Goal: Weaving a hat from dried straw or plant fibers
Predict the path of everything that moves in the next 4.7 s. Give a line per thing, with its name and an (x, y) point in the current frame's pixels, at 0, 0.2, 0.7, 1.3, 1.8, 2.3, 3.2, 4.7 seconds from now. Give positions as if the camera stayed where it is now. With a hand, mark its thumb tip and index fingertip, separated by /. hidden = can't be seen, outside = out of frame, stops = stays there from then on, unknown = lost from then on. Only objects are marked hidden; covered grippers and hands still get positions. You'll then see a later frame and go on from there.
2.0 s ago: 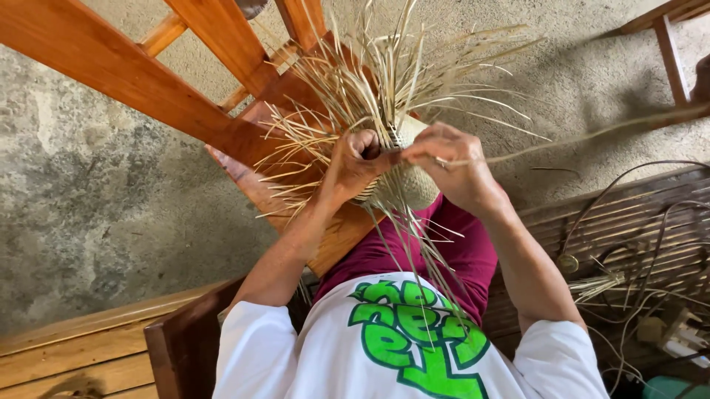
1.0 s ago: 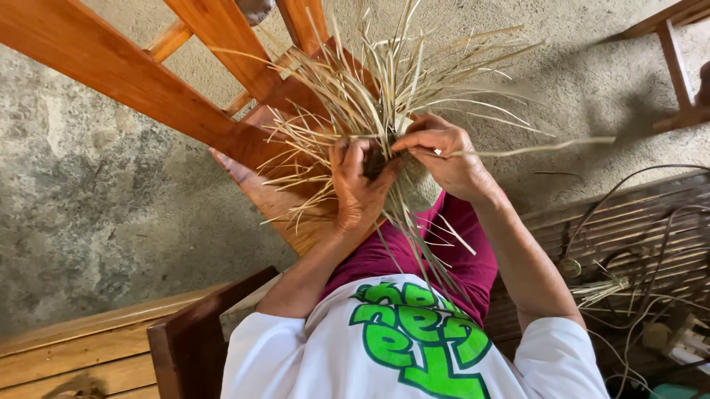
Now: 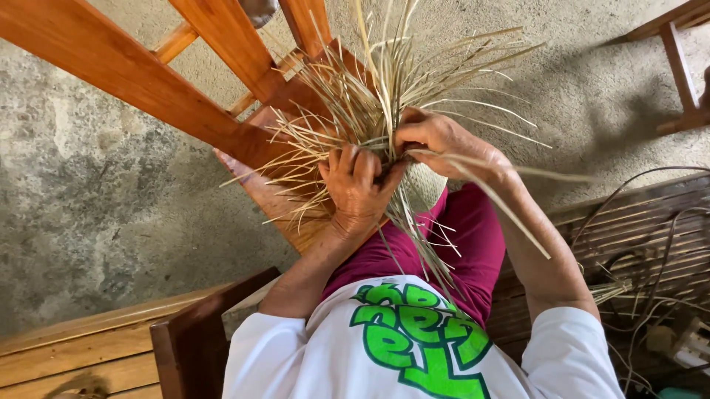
left hand: (406, 161)/(375, 176) (407, 160)/(374, 172) (404, 149)/(380, 161) (399, 139)/(370, 158) (381, 159)/(375, 159) (379, 164)/(379, 159) (388, 161)/(377, 162) (394, 153)/(375, 158)
right hand: (407, 152)/(400, 154) (405, 153)/(402, 155) (416, 158)/(416, 154) (314, 240)/(293, 230) (416, 184)/(412, 136) (375, 137)/(383, 136) (377, 144)/(389, 141) (396, 148)/(398, 146)

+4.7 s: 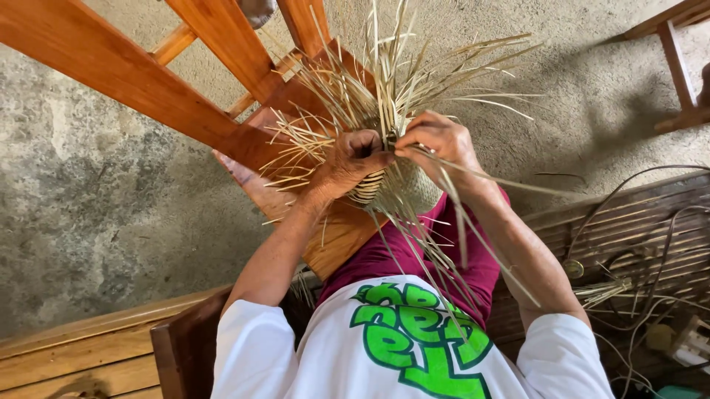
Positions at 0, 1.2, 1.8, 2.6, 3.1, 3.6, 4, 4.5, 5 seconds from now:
left hand: (396, 156)/(377, 161) (398, 149)/(380, 162) (398, 147)/(377, 166) (408, 155)/(381, 141) (406, 157)/(394, 147) (404, 156)/(372, 147) (397, 154)/(376, 149) (391, 156)/(374, 151) (384, 155)/(379, 154)
right hand: (398, 151)/(400, 150) (393, 141)/(397, 132) (407, 155)/(416, 158) (409, 164)/(404, 144) (407, 161)/(406, 149) (411, 169)/(401, 147) (399, 165)/(396, 169) (413, 169)/(409, 134) (407, 166)/(395, 139)

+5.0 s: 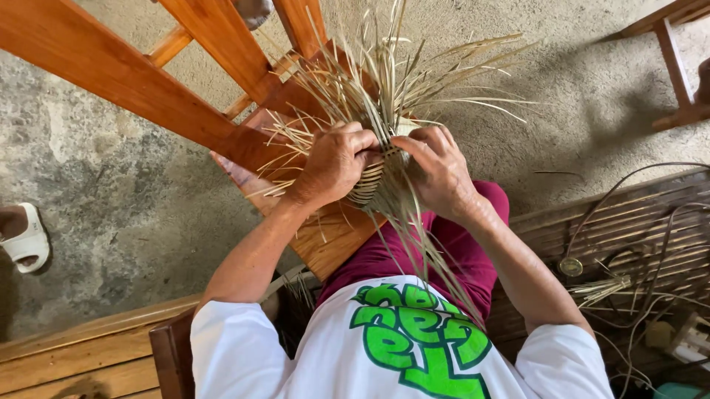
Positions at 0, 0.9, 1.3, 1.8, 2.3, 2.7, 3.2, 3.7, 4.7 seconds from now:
left hand: (381, 155)/(376, 154) (384, 162)/(383, 160) (395, 159)/(377, 160) (395, 154)/(375, 160) (396, 154)/(375, 157) (393, 154)/(374, 157) (393, 151)/(375, 157) (395, 149)/(374, 158) (397, 155)/(377, 162)
right hand: (404, 165)/(391, 139) (377, 141)/(387, 137) (386, 142)/(387, 141) (403, 145)/(400, 154) (383, 127)/(396, 121) (381, 127)/(390, 122) (403, 134)/(410, 137) (402, 134)/(398, 131) (394, 144)/(398, 138)

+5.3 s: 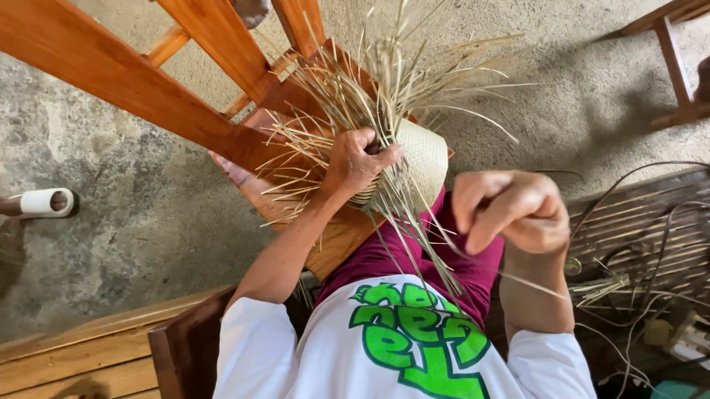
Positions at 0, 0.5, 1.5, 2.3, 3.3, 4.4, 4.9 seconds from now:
left hand: (396, 145)/(373, 155) (361, 171)/(368, 155) (366, 177)/(353, 174) (387, 190)/(363, 191) (419, 212)/(439, 197) (374, 184)/(372, 180) (374, 179)/(379, 175)
right hand: (490, 238)/(476, 253) (450, 136)/(432, 143) (417, 203)/(394, 209) (396, 180)/(399, 178) (420, 204)/(405, 160) (400, 188)/(389, 157) (389, 189)/(381, 158)

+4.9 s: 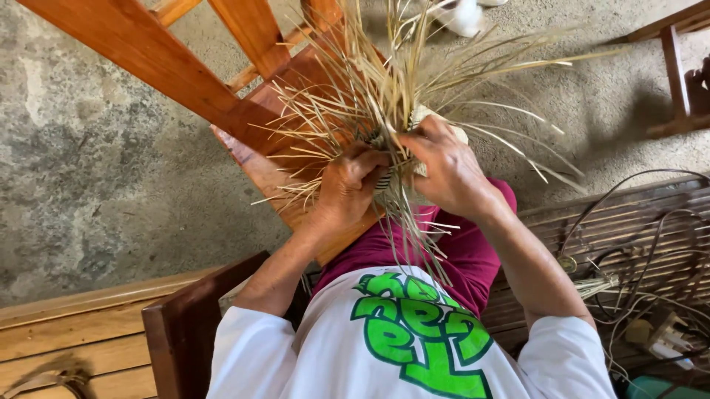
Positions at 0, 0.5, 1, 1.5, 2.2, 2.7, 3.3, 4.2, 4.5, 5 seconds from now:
left hand: (386, 165)/(392, 162) (390, 163)/(393, 160) (402, 173)/(388, 168) (406, 167)/(388, 168) (408, 159)/(388, 168) (406, 162)/(386, 167) (410, 158)/(390, 166) (387, 167)/(382, 161) (388, 166)/(387, 156) (388, 159)/(388, 142)
right hand: (401, 176)/(395, 144) (392, 152)/(399, 151) (397, 150)/(396, 148) (409, 169)/(404, 162) (405, 172)/(404, 160) (405, 126)/(401, 137) (409, 136)/(414, 133) (418, 175)/(417, 147) (413, 162)/(399, 134) (409, 163)/(407, 141)

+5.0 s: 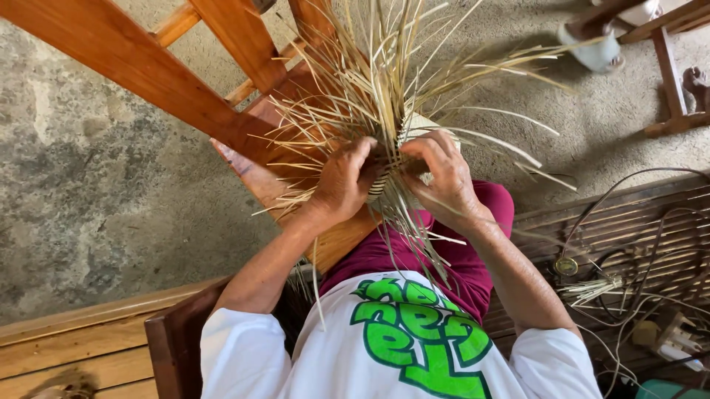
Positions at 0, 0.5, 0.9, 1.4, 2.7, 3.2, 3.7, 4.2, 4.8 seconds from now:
left hand: (384, 167)/(383, 150) (378, 168)/(384, 145) (378, 169)/(375, 161) (383, 169)/(384, 170) (392, 171)/(373, 160) (400, 175)/(379, 166) (395, 163)/(377, 159) (387, 164)/(380, 165) (393, 164)/(394, 149)
right hand: (404, 170)/(400, 148) (392, 162)/(396, 159) (393, 166)/(392, 153) (389, 159)/(395, 158) (411, 158)/(402, 152) (401, 161)/(395, 162) (381, 189)/(382, 189) (415, 174)/(409, 148) (403, 163)/(402, 140)

